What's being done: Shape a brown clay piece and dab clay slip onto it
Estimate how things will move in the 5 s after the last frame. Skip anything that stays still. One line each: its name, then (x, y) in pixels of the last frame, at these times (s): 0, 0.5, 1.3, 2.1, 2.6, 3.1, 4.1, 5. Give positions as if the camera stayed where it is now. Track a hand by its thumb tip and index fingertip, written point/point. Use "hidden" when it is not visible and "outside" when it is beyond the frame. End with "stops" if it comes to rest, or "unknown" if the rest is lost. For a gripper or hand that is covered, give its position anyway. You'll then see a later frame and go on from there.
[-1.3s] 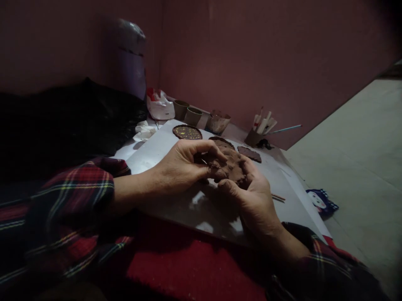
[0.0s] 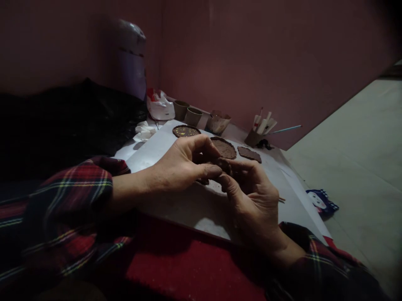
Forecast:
brown clay piece: (215, 164) (212, 163) (212, 163) (212, 158) (218, 169) (216, 164) (218, 171) (216, 166)
left hand: (225, 170)/(219, 161) (224, 169)/(220, 163) (225, 171)/(229, 161) (224, 167)/(227, 147) (231, 159)/(232, 158) (238, 174)/(223, 162) (233, 156)/(230, 154) (231, 176)/(237, 163)
right hand: (220, 177)/(225, 164) (221, 173)/(222, 166) (227, 167)/(226, 157) (224, 165)/(222, 164) (233, 165)/(231, 167) (225, 169)/(221, 166) (238, 167)/(228, 163) (211, 186)/(220, 163)

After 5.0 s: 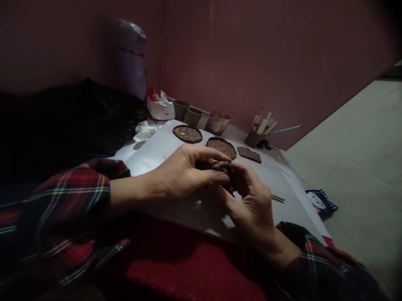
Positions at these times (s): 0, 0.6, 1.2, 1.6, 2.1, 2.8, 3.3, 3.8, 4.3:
left hand: (232, 179)/(239, 166) (225, 174)/(234, 168) (230, 184)/(234, 155) (221, 188)/(234, 161) (226, 181)/(228, 170) (230, 169)/(231, 161) (229, 164)/(227, 156) stops
right hand: (211, 188)/(221, 164) (215, 186)/(218, 176) (220, 176)/(221, 163) (228, 170)/(220, 165) (231, 171)/(221, 169) (229, 176)/(226, 160) (247, 166)/(228, 160) (243, 164)/(226, 167) (252, 161)/(224, 167)

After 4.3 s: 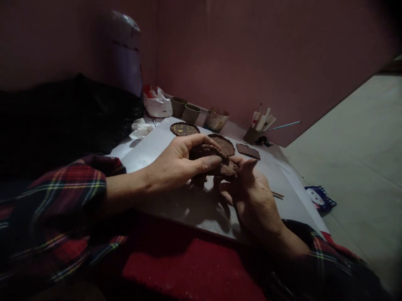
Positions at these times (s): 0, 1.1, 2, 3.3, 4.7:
brown clay piece: (214, 159) (209, 166) (209, 169) stops
left hand: (226, 158)/(226, 153) (232, 164)/(226, 169) (229, 189)/(229, 171) (229, 188)/(225, 172) (226, 188)/(223, 174)
right hand: (249, 156)/(222, 163) (217, 168)/(212, 161) (214, 173)/(212, 174) (215, 172)/(212, 174) (214, 173)/(213, 178)

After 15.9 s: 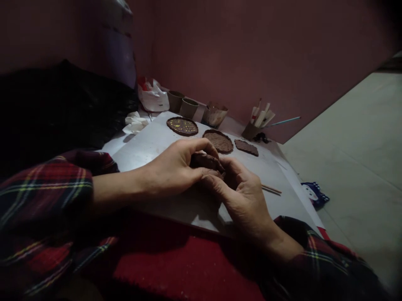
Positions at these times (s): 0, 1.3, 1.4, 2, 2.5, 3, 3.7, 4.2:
brown clay piece: (208, 164) (210, 156) (210, 158) (210, 157) (208, 174) (207, 158) (205, 175) (206, 166)
left hand: (219, 172)/(222, 164) (224, 162)/(225, 155) (224, 163)/(225, 158) (225, 152)/(226, 154) (225, 161)/(223, 172) (228, 164)/(224, 162) (229, 157)/(218, 171) (223, 152)/(220, 158)
right hand: (204, 176)/(206, 161) (215, 169)/(218, 158) (217, 171)/(220, 158) (233, 161)/(227, 156) (211, 173)/(216, 177) (238, 164)/(222, 162) (216, 168)/(213, 173) (217, 166)/(216, 161)

